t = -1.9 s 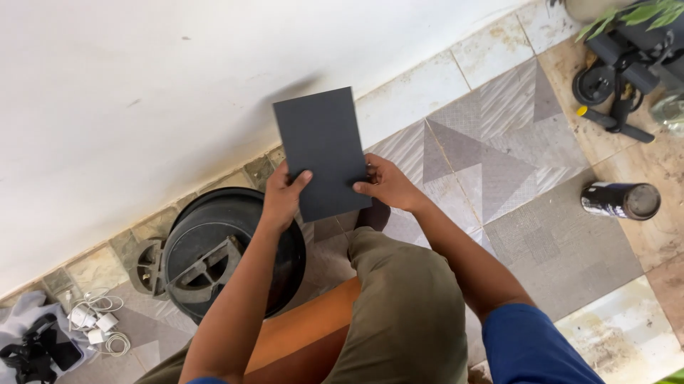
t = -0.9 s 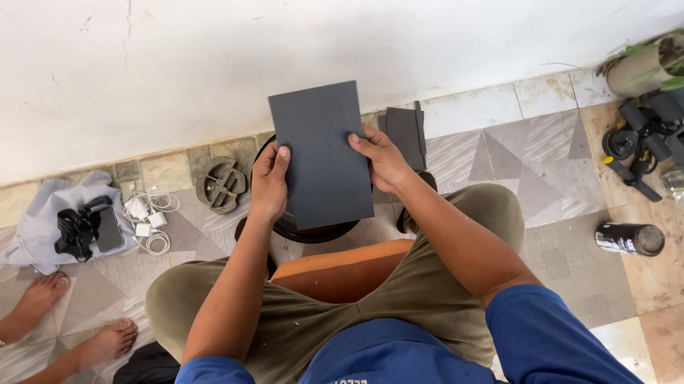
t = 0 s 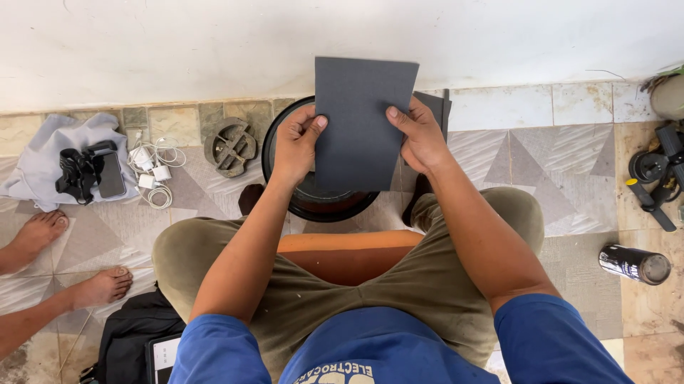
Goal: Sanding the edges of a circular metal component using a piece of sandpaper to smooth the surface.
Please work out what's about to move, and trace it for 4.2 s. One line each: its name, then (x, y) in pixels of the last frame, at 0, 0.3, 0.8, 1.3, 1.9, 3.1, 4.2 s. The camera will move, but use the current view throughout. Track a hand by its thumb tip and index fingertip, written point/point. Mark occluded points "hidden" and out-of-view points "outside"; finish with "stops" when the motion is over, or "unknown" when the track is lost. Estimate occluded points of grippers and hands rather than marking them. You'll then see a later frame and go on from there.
dark grey sandpaper sheet: (361, 123) (373, 111) (351, 136) (347, 160) (372, 143) (358, 143) (362, 133)
left hand: (321, 115)/(329, 109) (332, 115)/(338, 104) (340, 144)/(343, 151) (325, 140)/(332, 142) (304, 106)/(313, 105) (338, 119)/(343, 105) (325, 93)/(333, 93)
right hand: (389, 104)/(385, 99) (398, 104)/(395, 95) (351, 142)/(348, 129) (383, 130)/(383, 134) (416, 95)/(415, 102) (368, 116)/(386, 90) (384, 88)/(383, 95)

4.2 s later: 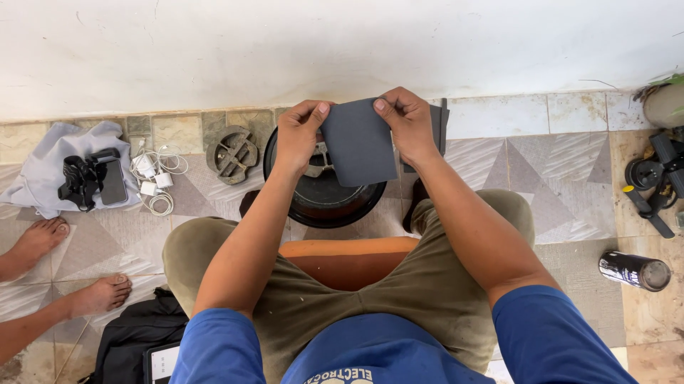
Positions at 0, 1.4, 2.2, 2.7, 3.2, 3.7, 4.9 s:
dark grey sandpaper sheet: (360, 142) (372, 129) (368, 118) (376, 129) (359, 129) (353, 143) (360, 149)
left hand: (323, 103)/(332, 103) (344, 128)/(339, 144) (342, 129)/(341, 135) (356, 140)/(359, 141) (342, 126)/(337, 119) (337, 129)/(339, 120) (347, 157)/(344, 142)
right hand: (381, 98)/(380, 105) (398, 89)/(395, 99) (387, 102)/(382, 89) (384, 122)/(368, 115) (369, 126)/(365, 104) (368, 133)/(368, 127) (384, 124)/(376, 134)

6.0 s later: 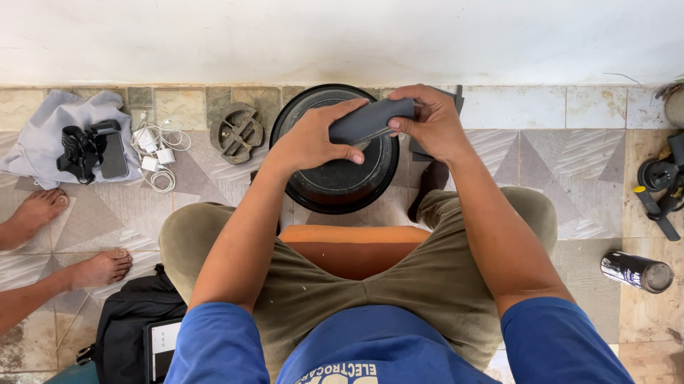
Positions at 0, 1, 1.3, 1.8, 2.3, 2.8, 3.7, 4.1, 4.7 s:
dark grey sandpaper sheet: (371, 121) (377, 132) (378, 123) (394, 112) (408, 119) (409, 135) (400, 147) (393, 138) (400, 144)
semicircular cast metal component: (304, 140) (304, 140) (304, 140) (304, 140) (304, 140) (357, 128) (352, 119) (364, 122) (363, 117)
left hand: (369, 161)/(366, 101) (371, 122)/(372, 122) (368, 112)/(370, 114) (370, 122)/(372, 122) (369, 164)/(351, 112) (368, 136)/(351, 121) (324, 103)/(360, 110) (362, 111)/(362, 99) (359, 107)/(361, 92)
right hand: (390, 121)/(392, 95) (383, 109)/(387, 113) (390, 100)/(389, 103) (414, 84)/(410, 90) (415, 83)/(411, 91) (407, 97)/(423, 93) (389, 113)/(393, 123) (384, 95)/(396, 109) (383, 113)/(402, 110)

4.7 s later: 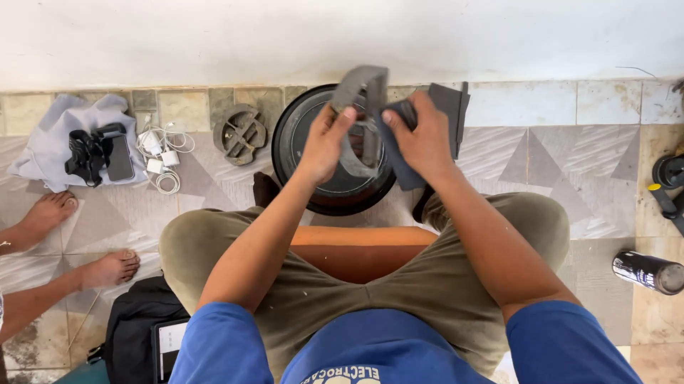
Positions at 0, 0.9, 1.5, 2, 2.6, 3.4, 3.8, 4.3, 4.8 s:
dark grey sandpaper sheet: (402, 145) (400, 146) (404, 133) (399, 142) (391, 151) (409, 123) (388, 134) (373, 108) (365, 99)
semicircular cast metal component: (361, 121) (347, 102) (368, 123) (364, 123) (359, 116) (376, 127) (365, 130) (363, 93) (357, 98)
left hand: (359, 109)/(361, 92) (343, 99)/(340, 82) (359, 110)/(367, 109) (353, 112)/(357, 117) (338, 101)/(363, 122) (348, 107)/(373, 111) (351, 105)/(353, 99) (343, 90)/(351, 79) (332, 86)/(324, 82)
right hand: (384, 113)/(404, 110) (385, 109)/(399, 115) (405, 86)/(410, 90) (389, 104)/(404, 96) (390, 109)/(405, 97) (410, 80)/(437, 72) (379, 101)/(394, 97) (368, 130)/(377, 84) (367, 120)/(367, 78)

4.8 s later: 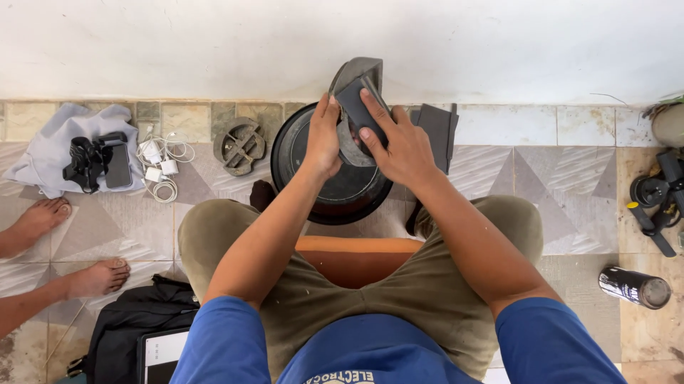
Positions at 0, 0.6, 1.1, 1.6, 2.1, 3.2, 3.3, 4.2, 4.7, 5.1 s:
dark grey sandpaper sheet: (363, 109) (374, 102) (369, 124) (380, 103) (367, 115) (395, 101) (393, 113) (414, 111) (396, 123) (411, 113)
semicircular cast metal component: (357, 107) (344, 115) (342, 109) (355, 115) (359, 129) (358, 156) (349, 159) (350, 134) (341, 141) (348, 115)
left hand: (334, 97)/(325, 95) (317, 104)/(322, 98) (317, 103)/(312, 103) (331, 88)/(333, 89) (335, 105)/(355, 116) (348, 126)/(351, 135) (346, 128)/(340, 144) (311, 116)/(348, 99) (305, 103)/(340, 118) (280, 123)/(342, 107)
right hand: (365, 128)/(366, 91) (375, 118)/(374, 83) (367, 143)/(366, 108) (381, 120)/(385, 85) (368, 133)/(370, 96) (393, 120)/(391, 85) (387, 129)/(388, 89) (408, 109)/(412, 94) (380, 122)/(386, 112) (406, 106)/(406, 118)

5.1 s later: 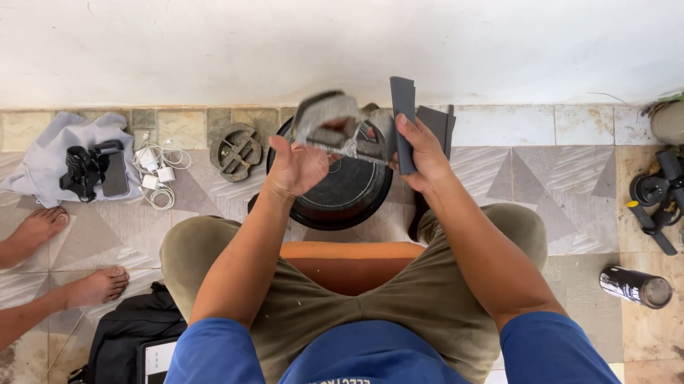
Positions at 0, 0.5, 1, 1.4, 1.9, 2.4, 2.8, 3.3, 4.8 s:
dark grey sandpaper sheet: (404, 123) (372, 141) (372, 154) (368, 153) (375, 143) (379, 126) (380, 125) (388, 117) (380, 139)
semicircular cast metal component: (340, 127) (317, 126) (307, 119) (307, 118) (325, 124) (326, 124) (324, 117) (347, 130) (313, 111)
left hand: (271, 136)/(334, 118) (326, 119)/(313, 106) (315, 110)/(307, 103) (312, 109)/(306, 101) (335, 116)/(331, 112) (345, 117)/(337, 115) (342, 111)/(333, 114) (360, 126)/(351, 128) (317, 99)/(315, 102)
right hand: (398, 116)/(399, 128) (356, 143)/(381, 128) (356, 159)/(383, 142) (350, 160)/(376, 144) (357, 149)/(382, 134) (361, 130)/(384, 117) (361, 134)/(385, 119) (373, 116)/(398, 110) (366, 140)/(385, 135)

